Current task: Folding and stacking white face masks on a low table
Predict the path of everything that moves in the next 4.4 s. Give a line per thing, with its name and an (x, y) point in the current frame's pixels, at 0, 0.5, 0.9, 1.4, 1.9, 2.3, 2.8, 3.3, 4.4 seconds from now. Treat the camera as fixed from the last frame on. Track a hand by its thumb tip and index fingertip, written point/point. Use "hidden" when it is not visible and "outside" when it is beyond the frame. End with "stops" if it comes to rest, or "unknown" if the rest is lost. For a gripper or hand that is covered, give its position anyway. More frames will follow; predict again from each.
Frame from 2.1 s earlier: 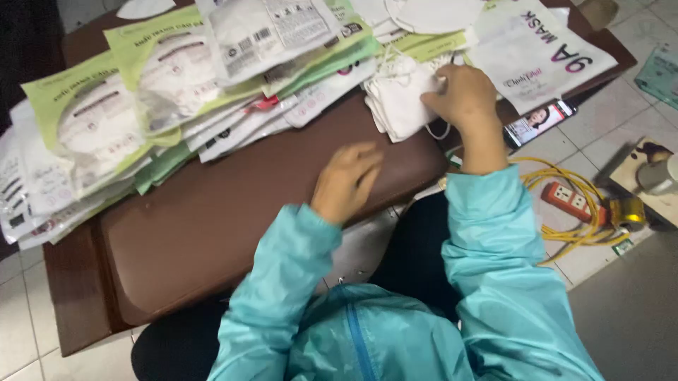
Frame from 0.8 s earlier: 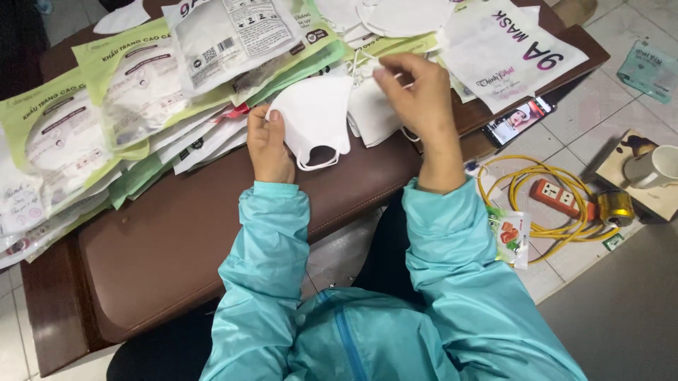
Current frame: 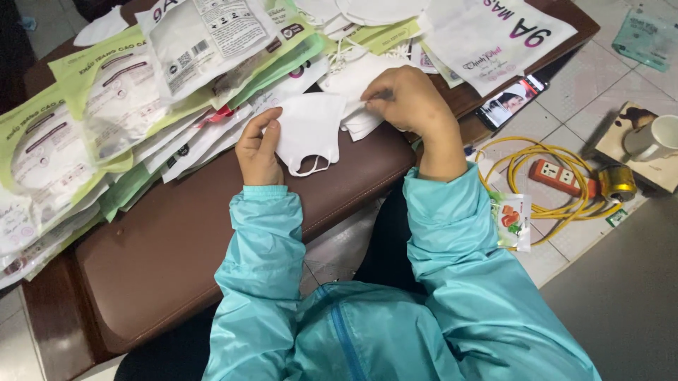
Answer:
white face mask: (309, 127) (300, 132) (287, 124) hidden hidden hidden hidden hidden hidden
white face mask: (358, 85) (360, 74) (320, 150) (318, 141) (316, 139) (303, 144) hidden hidden hidden
white face mask: hidden hidden (383, 83) (363, 86) (361, 89) (358, 109) (315, 141) (317, 144) (315, 147)
white face mask: hidden hidden hidden hidden hidden hidden (353, 89) (362, 89) (364, 78)
left hand: (275, 122)/(276, 112) (265, 121)/(266, 115) (301, 130)/(297, 125) (289, 128)/(286, 118) (284, 126)/(281, 117) (273, 120)/(280, 120) (287, 125)/(283, 121) (286, 127)/(280, 118) (288, 129)/(288, 123)
right hand: (368, 106)/(364, 100) (372, 54)/(373, 52) (309, 124)/(307, 114) (367, 123)/(360, 104) (373, 108)/(364, 98) (364, 73)/(367, 70) (352, 114)/(347, 85) (377, 114)/(367, 102) (386, 50)/(381, 38)

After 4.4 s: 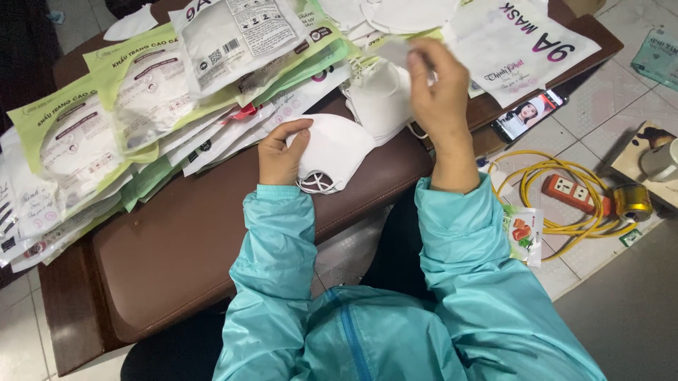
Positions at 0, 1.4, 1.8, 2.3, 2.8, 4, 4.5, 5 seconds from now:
white face mask: (388, 83) (332, 143) hidden hidden hidden hidden hidden hidden
white face mask: hidden (389, 78) (350, 153) (330, 141) (333, 143) hidden hidden hidden
white face mask: hidden hidden (402, 84) (382, 89) (384, 97) (327, 143) (330, 143) hidden
white face mask: hidden hidden hidden hidden hidden (385, 90) (390, 85) (340, 152)
left hand: (307, 130)/(308, 124) (301, 127)/(302, 119) (298, 121)/(310, 118) (297, 123)/(293, 117) (303, 126)/(285, 103) (288, 122)/(290, 121) (299, 125)/(297, 122) (303, 123)/(309, 125)
right hand: (412, 57)/(407, 45) (412, 57)/(411, 47) (332, 130)/(335, 119) (385, 137)/(380, 101) (403, 77)/(405, 68) (388, 128)/(382, 111) (419, 57)/(420, 49) (333, 123)/(332, 112)

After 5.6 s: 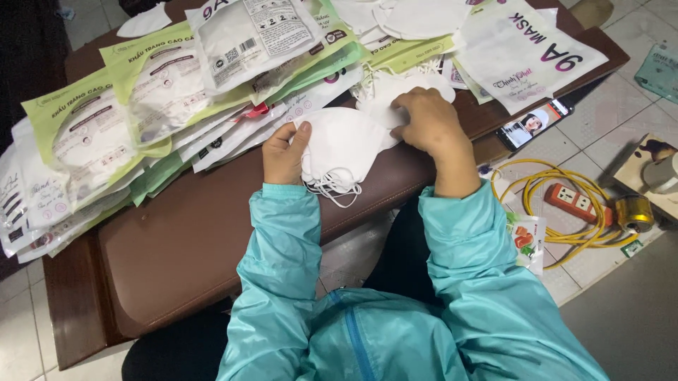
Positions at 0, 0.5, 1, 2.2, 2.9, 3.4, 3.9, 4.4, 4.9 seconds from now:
white face mask: (390, 93) (400, 85) (349, 156) (344, 146) hidden hidden hidden hidden hidden
white face mask: hidden hidden (419, 95) (417, 86) (344, 149) (348, 147) (349, 147) hidden hidden
white face mask: hidden hidden hidden hidden (418, 88) (401, 98) (397, 100) (373, 148) (353, 153)
left hand: (307, 123)/(308, 123) (312, 126)/(311, 128) (309, 124)/(318, 130) (316, 128)/(316, 128) (320, 129)/(317, 127) (320, 128)/(317, 126) (319, 128)/(316, 127) (320, 133)/(319, 130) (326, 135)/(322, 136)
right hand: (397, 133)/(393, 110) (424, 66)/(425, 51) (344, 129)/(349, 126) (450, 66)/(448, 64) (361, 119)/(359, 104) (399, 140)/(399, 130) (410, 121)/(412, 118) (368, 129)/(367, 106) (380, 70)/(377, 67)

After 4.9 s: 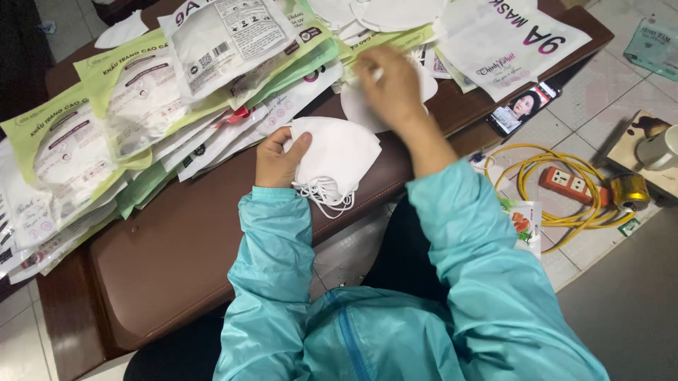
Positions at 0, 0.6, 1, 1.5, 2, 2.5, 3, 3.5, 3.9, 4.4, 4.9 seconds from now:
white face mask: hidden hidden (384, 56) (398, 69) (396, 65) (388, 85) (366, 100) (333, 122) (334, 122) (328, 116) (373, 120)
left hand: (309, 135)/(305, 136) (307, 133)/(304, 132) (309, 134)/(306, 136) (313, 137)/(309, 131) (309, 132)/(300, 126) (310, 136)/(309, 120) (304, 127)/(306, 125) (291, 126)/(290, 144) (287, 125)/(289, 122) (239, 138)/(293, 112) (311, 136)/(314, 128)
right hand: (359, 65)/(355, 62) (405, 21)/(398, 15) (406, 45)/(407, 41) (420, 47)/(418, 46) (427, 24)/(426, 23) (410, 60)/(413, 35) (384, 62)/(390, 39) (359, 82)/(356, 68) (353, 89)/(352, 82) (352, 78)/(353, 75) (373, 81)/(375, 73)

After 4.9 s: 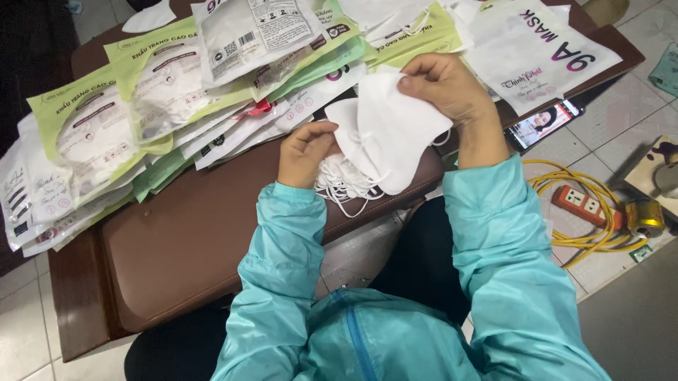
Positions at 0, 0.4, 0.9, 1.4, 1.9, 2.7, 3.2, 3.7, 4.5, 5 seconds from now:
white face mask: (394, 125) (364, 137) (337, 132) (334, 135) (335, 137) hidden hidden hidden hidden hidden
white face mask: hidden hidden (406, 103) (408, 105) (361, 79) (348, 139) (346, 138) (344, 138) hidden hidden
white face mask: hidden hidden hidden hidden hidden hidden (435, 91) (399, 100) (352, 119) (339, 133)
white face mask: hidden hidden hidden hidden hidden hidden hidden hidden (430, 92) (397, 101)
left hand: (331, 136)/(334, 128) (328, 138)/(324, 122) (312, 135)/(309, 121) (304, 130)/(302, 117) (312, 125)/(306, 114) (313, 122)/(313, 114) (332, 133)/(332, 119) (308, 124)/(323, 123) (324, 129)/(324, 116) (322, 128)/(303, 106)
right hand: (398, 86)/(401, 78) (363, 92)/(370, 92) (406, 77)/(413, 64) (435, 86)/(434, 79) (383, 82)/(392, 89) (380, 113)/(386, 84) (364, 106)/(363, 89) (409, 101)/(423, 82) (367, 110)/(366, 104) (396, 104)/(406, 91)

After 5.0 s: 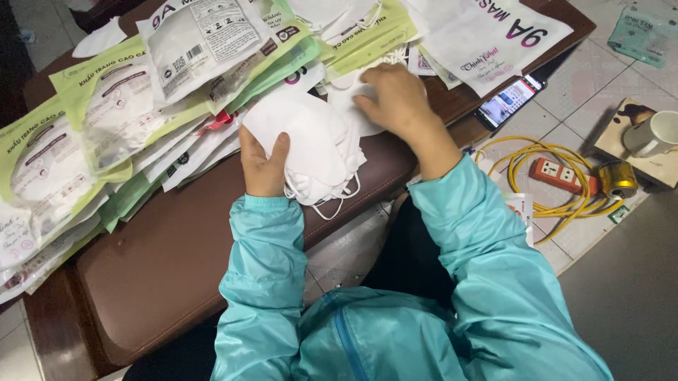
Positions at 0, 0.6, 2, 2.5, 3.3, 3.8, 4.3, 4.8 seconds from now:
white face mask: (355, 97) (369, 92) (323, 134) (323, 139) hidden hidden hidden hidden
white face mask: hidden hidden (369, 92) (377, 70) (318, 118) (324, 130) stops
small bunch of white face masks: hidden hidden hidden hidden (372, 72) (357, 74) (363, 77) (371, 80)
left hand: (284, 134)/(261, 114) (286, 135)/(288, 125) (297, 138)/(295, 130) (296, 138)/(298, 133) (284, 130)/(288, 132) (291, 138)/(291, 138) (290, 138)/(290, 135) (296, 140)/(286, 119)
right hand: (356, 99)/(364, 86) (399, 81)/(401, 71) (370, 98)/(385, 80) (394, 63)/(405, 50) (354, 102)/(358, 100) (378, 92)/(357, 67) (391, 58)/(380, 49) (404, 79)/(411, 64)

